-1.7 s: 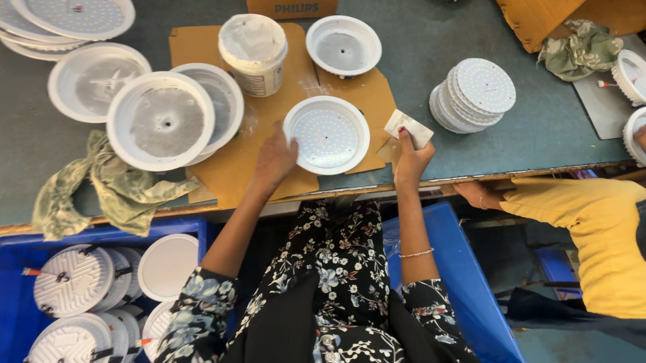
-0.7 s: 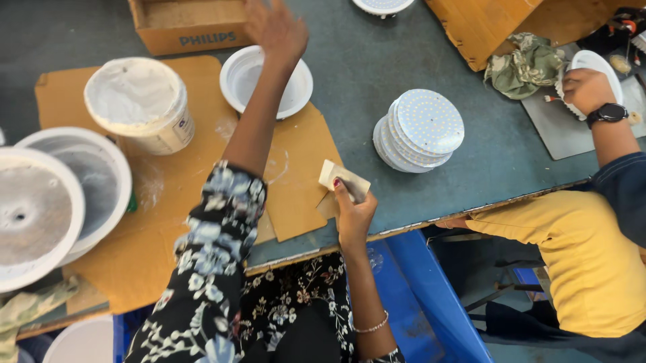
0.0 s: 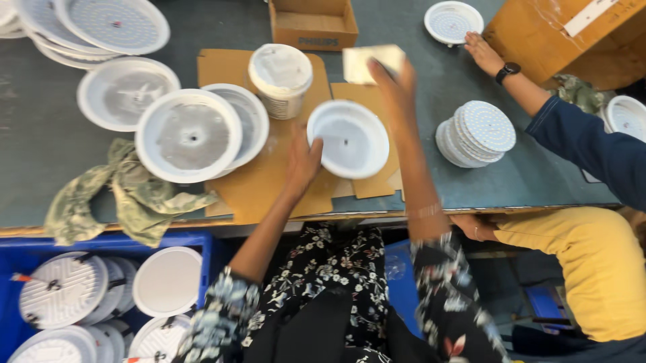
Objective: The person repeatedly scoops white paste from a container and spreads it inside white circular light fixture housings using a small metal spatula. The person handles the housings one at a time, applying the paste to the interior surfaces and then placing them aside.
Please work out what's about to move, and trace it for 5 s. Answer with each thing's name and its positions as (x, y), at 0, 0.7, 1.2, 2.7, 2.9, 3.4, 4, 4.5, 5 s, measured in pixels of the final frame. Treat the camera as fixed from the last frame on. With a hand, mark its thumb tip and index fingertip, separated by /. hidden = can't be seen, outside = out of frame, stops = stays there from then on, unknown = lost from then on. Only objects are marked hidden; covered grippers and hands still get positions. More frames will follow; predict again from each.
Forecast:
small metal spatula: (373, 65) (253, 60) (268, 48) (292, 49) (314, 79) (310, 155) (334, 143) (313, 173) (335, 182)
white round light housing: (348, 139) (313, 178) (311, 178) (307, 166) (308, 160) (311, 158) (320, 162) stops
left hand: (318, 140)/(311, 124) (271, 171)/(264, 164) (269, 165)/(264, 173) (264, 155)/(264, 169) (260, 150)/(266, 164) (266, 149)/(272, 159) (290, 154)/(290, 162) (302, 141)/(297, 150) (295, 135)/(290, 148)
right hand: (373, 67)/(373, 61) (251, 82)/(250, 62) (256, 58)/(264, 36) (290, 53)/(292, 33) (317, 82)/(311, 75) (317, 177)/(306, 157) (335, 142)/(339, 150) (319, 180)/(304, 166) (352, 188)/(335, 177)

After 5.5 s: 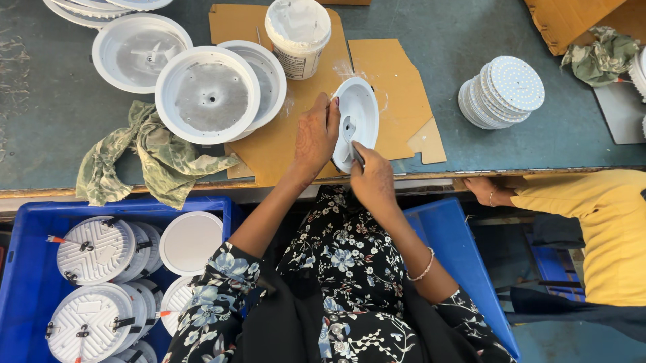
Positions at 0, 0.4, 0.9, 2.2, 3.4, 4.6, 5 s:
small metal spatula: (356, 154) (364, 116) (372, 123) (381, 114) (430, 106) (456, 86) (367, 118)
round white LED board: (517, 83) (517, 83) (517, 83) (517, 83) (517, 83) (362, 77) (346, 120)
left hand: (336, 102)/(330, 113) (331, 106)/(324, 117) (328, 105)/(321, 117) (337, 113)/(331, 125) (468, 56)/(447, 11) (350, 59)/(392, 53) (318, 112)/(368, 98)
right hand: (356, 160)/(354, 142) (364, 117)/(356, 101) (371, 129)/(362, 116) (377, 109)/(380, 107) (437, 107)/(427, 102) (464, 93)/(460, 83) (369, 132)/(368, 102)

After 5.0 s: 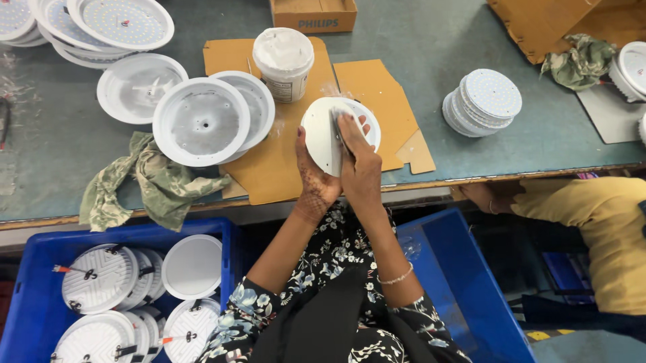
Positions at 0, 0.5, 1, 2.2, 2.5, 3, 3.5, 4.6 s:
small metal spatula: (342, 131) (350, 139) (332, 145) (325, 171) (332, 173) (339, 145) (349, 128) (351, 158)
round white LED board: (331, 136) (320, 148) (318, 152) (309, 144) (315, 142) (313, 137) (319, 142) (324, 143)
left hand: (296, 128)/(344, 113) (289, 143)/(321, 127) (295, 148)/(316, 129) (272, 125)/(311, 120) (298, 134)/(308, 115) (300, 141)/(306, 103) (307, 148)/(314, 112) (290, 114)/(340, 115)
right hand: (345, 144)/(341, 116) (350, 138)/(348, 138) (322, 146)/(326, 129) (328, 175)/(320, 158) (325, 179)/(324, 159) (332, 147)/(343, 147) (343, 135)/(349, 132) (361, 161)/(342, 142)

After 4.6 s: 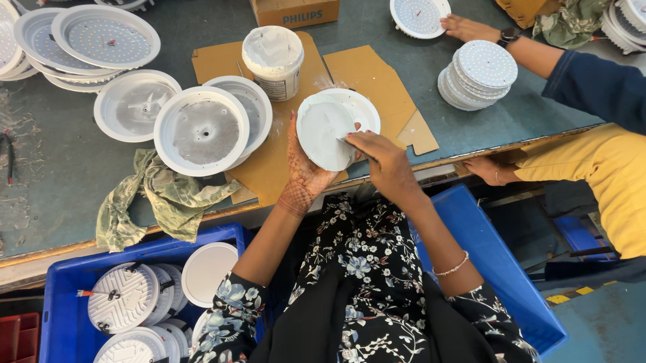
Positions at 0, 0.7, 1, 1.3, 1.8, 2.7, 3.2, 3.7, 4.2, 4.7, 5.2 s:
small metal spatula: (357, 146) (407, 121) (426, 112) (430, 112) (431, 108) (285, 22) (258, 45) (257, 30) (303, 43) (329, 129) (359, 117)
white round light housing: (342, 124) (342, 124) (342, 124) (343, 122) (383, 45) outside outside outside hidden hidden hidden
white round light housing: (201, 131) (201, 131) (201, 131) (201, 131) (201, 131) (201, 131) (217, 142) (328, 142) (330, 135) (333, 132) (344, 133)
round white LED board: (327, 135) (333, 103) (349, 120) (350, 119) (386, 44) outside outside outside hidden hidden hidden
left hand: (290, 111)/(340, 105) (334, 89)/(338, 68) (375, 135)/(363, 103) (331, 123)/(315, 106) (369, 41)/(363, 31) (167, 149)/(159, 155) (161, 156)/(167, 159) (281, 139)/(283, 152) (288, 119)/(288, 141) (293, 109)/(295, 133) (318, 116)/(322, 120)
right hand: (367, 148)/(346, 132) (408, 129)/(404, 122) (427, 116)/(423, 113) (431, 116)/(428, 113) (433, 111)/(429, 108) (286, 25)/(282, 17) (265, 55)/(259, 48) (254, 40)/(254, 30) (306, 43)/(305, 31) (334, 141)/(327, 127) (360, 112)/(364, 121)

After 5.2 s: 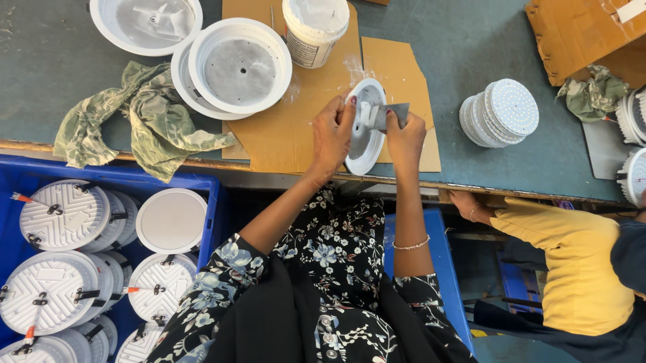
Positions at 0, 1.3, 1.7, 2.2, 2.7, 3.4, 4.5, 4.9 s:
small metal spatula: (387, 116) (375, 141) (375, 138) (360, 162) (362, 153) (369, 143) (361, 127) (379, 108)
left hand: (351, 101)/(352, 107) (361, 89)/(358, 96) (360, 99)/(358, 88) (351, 98)/(350, 110) (345, 97)/(340, 114) (349, 110)/(349, 95) (348, 110)/(353, 96) (344, 104)/(347, 95)
right hand: (391, 112)/(390, 122) (376, 146)/(374, 131) (369, 144)/(369, 124) (363, 167)/(356, 150) (364, 156)/(356, 141) (366, 145)/(381, 117) (358, 135)/(358, 116) (377, 115)/(377, 100)

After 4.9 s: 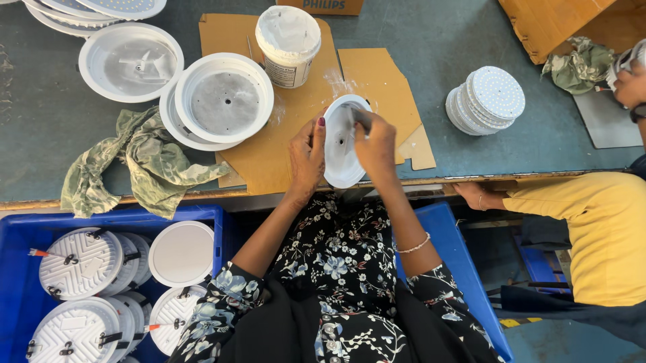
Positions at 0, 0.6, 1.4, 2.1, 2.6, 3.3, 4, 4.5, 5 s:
small metal spatula: (358, 118) (367, 126) (521, 154) (557, 189) (482, 67) (277, 20) (274, 18) (246, 111) (304, 101)
white round light housing: (346, 141) (350, 140) (382, 118) stops
round white LED board: (498, 93) (498, 93) (498, 93) (503, 92) (340, 106) (230, 141) (251, 97) (267, 105) (291, 123)
left hand: (322, 120)/(325, 110) (326, 118)/(331, 113) (370, 87)/(358, 84) (530, 118)/(541, 58) (314, 83)/(364, 77) (151, 130)/(229, 104) (191, 90)/(237, 66) (216, 100)/(264, 82) (260, 113)/(287, 101)
right hand: (358, 124)/(355, 111) (371, 136)/(364, 121) (516, 155)/(524, 153) (554, 190)/(555, 185) (486, 71)/(488, 65) (279, 34)/(278, 22) (276, 20)/(281, 1) (262, 136)/(237, 104) (302, 105)/(301, 92)

